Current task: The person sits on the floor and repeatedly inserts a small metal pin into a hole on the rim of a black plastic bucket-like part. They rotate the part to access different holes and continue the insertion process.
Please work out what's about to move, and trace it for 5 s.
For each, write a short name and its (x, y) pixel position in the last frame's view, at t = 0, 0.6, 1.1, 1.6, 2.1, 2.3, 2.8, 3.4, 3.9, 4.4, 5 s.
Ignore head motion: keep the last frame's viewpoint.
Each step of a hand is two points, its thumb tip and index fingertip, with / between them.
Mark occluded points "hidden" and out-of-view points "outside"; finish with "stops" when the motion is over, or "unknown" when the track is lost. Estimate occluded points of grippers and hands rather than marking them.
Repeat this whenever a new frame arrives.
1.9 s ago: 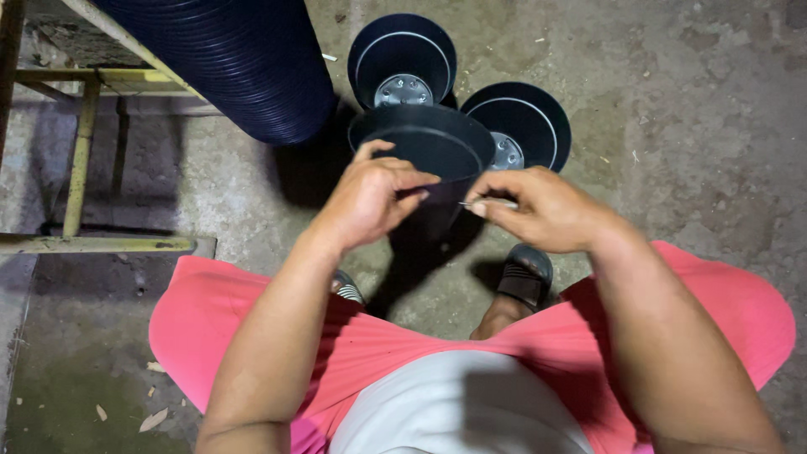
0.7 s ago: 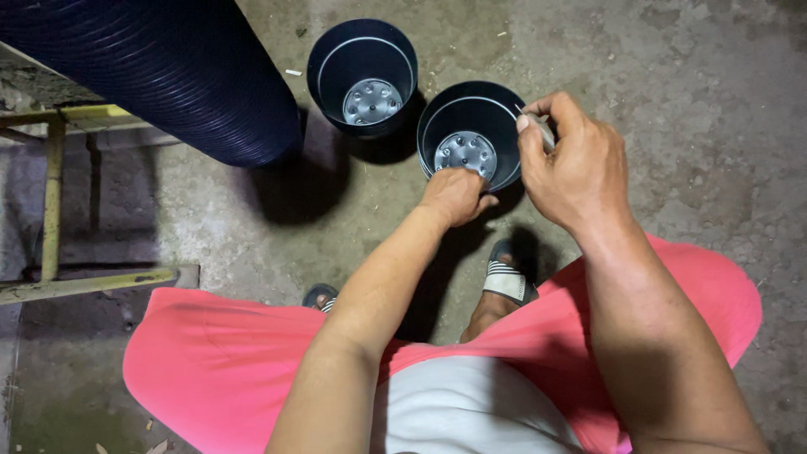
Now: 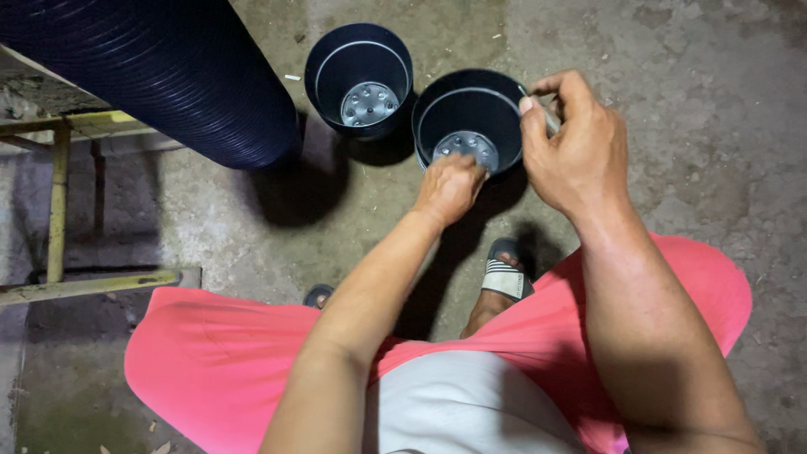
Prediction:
small metal pin tool with handle: (545, 112) (495, 141) (444, 186) (443, 189) (426, 197) (442, 192) (485, 153) (574, 84) (470, 150) (428, 201) (430, 203)
black plastic pot: (469, 125) (412, 173) (400, 177) (396, 177) (376, 187) (381, 170) (383, 131) (444, 132) (375, 176) (375, 178) (365, 177)
left hand: (490, 170)/(485, 169) (401, 156)/(401, 142) (404, 180)/(406, 162) (408, 183)/(408, 168) (410, 198)/(412, 181) (402, 204)/(406, 187) (427, 211)/(436, 182) (392, 237)/(407, 223) (384, 186)/(387, 171) (393, 194)/(394, 178) (400, 205)/(405, 188)
right hand: (530, 104)/(541, 96) (475, 137)/(474, 122) (426, 185)/(428, 169) (425, 188)/(425, 172) (412, 195)/(423, 183) (426, 198)/(429, 188) (457, 152)/(469, 161) (535, 76)/(540, 97) (461, 152)/(457, 140) (410, 198)/(411, 183) (416, 205)/(423, 194)

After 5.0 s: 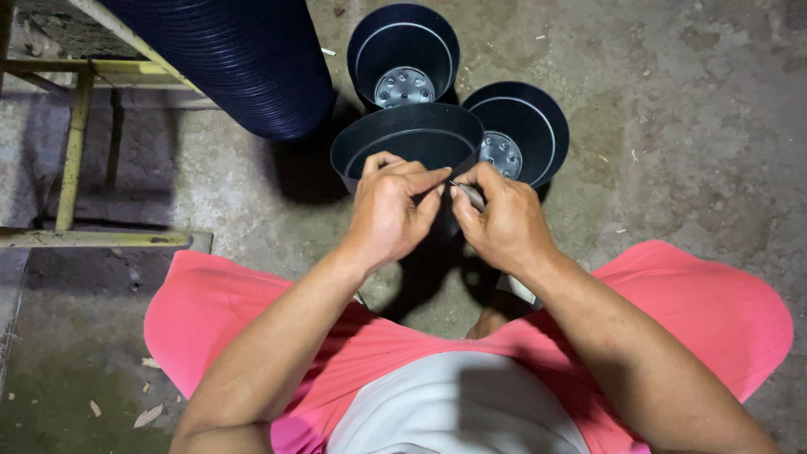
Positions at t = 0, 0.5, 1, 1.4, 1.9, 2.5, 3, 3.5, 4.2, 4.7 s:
small metal pin tool with handle: (470, 194) (490, 192) (541, 146) (532, 146) (546, 131) (542, 129) (484, 171) (467, 193) stops
black plastic pot: (410, 159) (424, 144) (428, 139) (432, 129) (445, 114) (445, 115) (421, 173) (421, 174) (415, 173) (407, 171)
left hand: (441, 192)/(449, 175) (431, 191)/(443, 174) (470, 226)/(483, 194) (452, 221)/(452, 215) (439, 210)/(445, 198) (438, 210)/(443, 199) (431, 170)/(434, 157) (432, 180)/(435, 166) (435, 186)/(439, 168) (444, 204)/(450, 183)
right hand: (455, 195)/(464, 184) (472, 196)/(472, 188) (505, 147)/(520, 151) (497, 150)/(516, 157) (514, 135)/(517, 136) (517, 132)/(518, 136) (471, 174)/(472, 158) (450, 192)/(453, 174) (448, 195)/(454, 181) (449, 198)/(461, 186)

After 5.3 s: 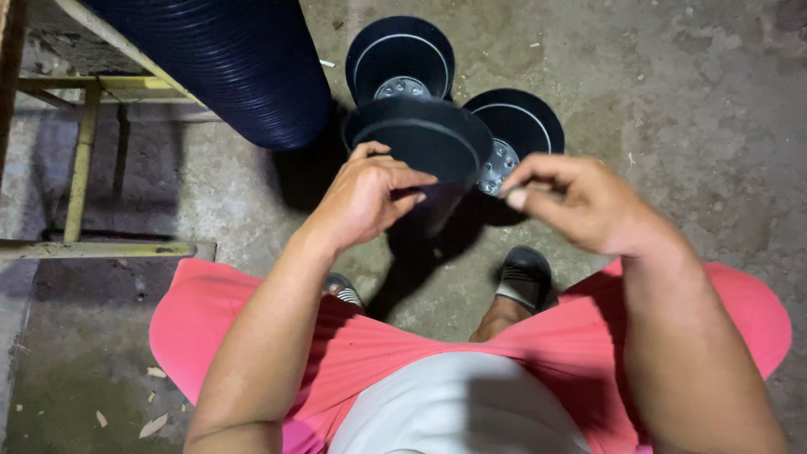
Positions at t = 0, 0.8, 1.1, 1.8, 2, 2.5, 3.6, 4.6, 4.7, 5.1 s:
small metal pin tool with handle: (532, 189) (555, 156) (570, 147) (590, 134) (605, 125) (509, 179) (483, 199) (537, 177) (558, 155) (556, 138)
black plastic pot: (419, 155) (402, 64) stops
black plastic pot: (517, 131) (517, 131) (507, 144) (518, 133) (530, 132) (468, 163) (433, 192) (394, 151) (390, 135) (438, 107)
left hand: (421, 202)/(434, 182) (502, 200)/(505, 167) (513, 205)/(503, 199) (519, 183)/(514, 183) (521, 134)/(521, 126) (452, 171)/(456, 154) (448, 194)/(451, 178) (425, 187)/(434, 170) (428, 179)/(434, 161) (461, 218)/(477, 193)
right hand: (513, 202)/(505, 196) (538, 151)/(543, 138) (553, 143)/(559, 133) (573, 125)/(580, 120) (589, 112)/(596, 104) (489, 176)/(490, 160) (466, 201)/(467, 183) (514, 175)/(507, 179) (529, 147)/(533, 167) (525, 141)/(528, 143)

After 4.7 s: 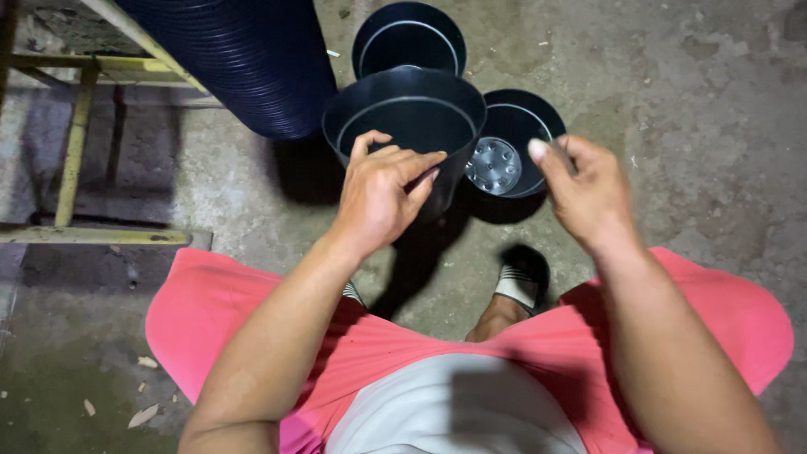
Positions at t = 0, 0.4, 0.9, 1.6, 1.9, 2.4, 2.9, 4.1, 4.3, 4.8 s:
small metal pin tool with handle: (561, 156) (560, 140) (636, 106) (547, 149) (480, 195) (476, 198) (470, 200) (523, 164) (570, 129) (526, 151)
black plastic pot: (407, 132) (452, 107) (515, 112) (459, 169) (432, 178) (428, 175) (410, 160) (427, 142) (458, 149) (432, 128)
left hand: (435, 176)/(441, 159) (465, 215)/(482, 192) (429, 210)/(449, 192) (442, 181)/(447, 165) (436, 184)/(439, 170) (442, 187)/(445, 174) (444, 198)/(454, 177) (470, 221)/(487, 188) (460, 232)/(474, 207) (455, 214)/(460, 200)
right hand: (533, 148)/(536, 167) (529, 142)/(532, 144) (600, 99)/(606, 122) (529, 147)/(525, 139) (465, 195)/(465, 177) (461, 196)/(461, 179) (457, 201)/(468, 188) (490, 163)/(509, 177) (537, 130)/(551, 143) (494, 156)/(499, 155)

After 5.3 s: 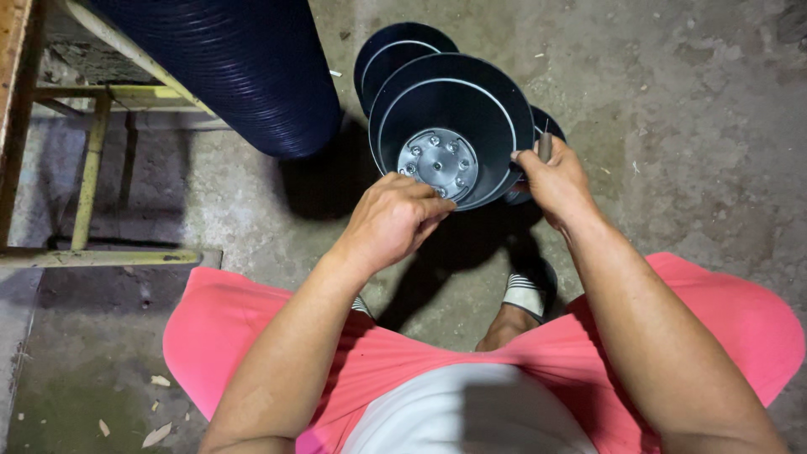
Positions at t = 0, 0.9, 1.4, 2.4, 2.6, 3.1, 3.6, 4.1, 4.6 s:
small metal pin tool with handle: (545, 148) (480, 200) (474, 208) (475, 210) (517, 201) (495, 218) (576, 160) (594, 149) (591, 145)
black plastic pot: (451, 132) (426, 194) (426, 194) (424, 182) (426, 163) (432, 12) (417, 64) stops
black plastic pot: (547, 125) (547, 125) (547, 125) (547, 125) (547, 125) (547, 125) (547, 125) (555, 151) (582, 135)
left hand: (441, 220)/(450, 209) (437, 187)/(441, 175) (436, 195)/(438, 182) (441, 220)/(449, 203) (422, 203)/(432, 185) (435, 87)/(437, 69) (525, 197)/(517, 199) (516, 205)/(506, 207) (513, 134)/(512, 125)
right hand: (513, 150)/(514, 150) (468, 203)/(469, 185) (458, 206)/(458, 188) (464, 218)/(467, 206) (498, 212)/(490, 204) (485, 223)/(482, 208) (562, 148)/(569, 141) (579, 137)/(588, 130) (578, 139)/(584, 130)

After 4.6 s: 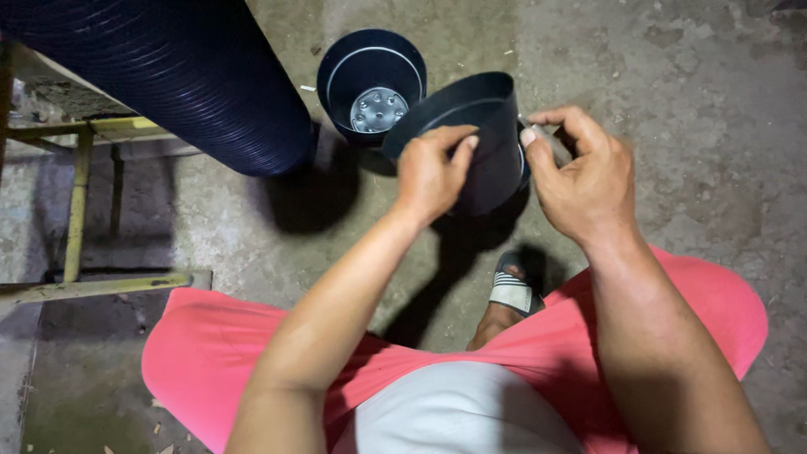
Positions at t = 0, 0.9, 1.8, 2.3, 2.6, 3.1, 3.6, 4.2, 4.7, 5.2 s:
small metal pin tool with handle: (545, 140) (466, 203) (458, 206) (521, 160) (537, 139) (583, 107) (478, 184) (447, 211) stops
black plastic pot: (467, 141) (381, 203) (362, 195) (337, 161) (382, 143) (421, 150) (367, 220) (359, 205) (357, 209) (349, 191)
left hand: (476, 135)/(475, 126) (430, 197)/(432, 181) (431, 218)/(436, 196) (430, 206)/(433, 182) (443, 231)/(455, 209) (403, 249)/(421, 232) (406, 200)/(410, 186) (412, 205)/(414, 187) (414, 209)/(418, 194) (423, 215)/(429, 199)
right hand: (531, 135)/(537, 126) (450, 204)/(450, 186) (447, 213)/(453, 203) (496, 155)/(506, 161) (504, 141)/(512, 150) (549, 104)/(552, 122) (463, 183)/(461, 170) (433, 212)/(434, 196) (431, 212)/(431, 199) (436, 215)/(445, 203)

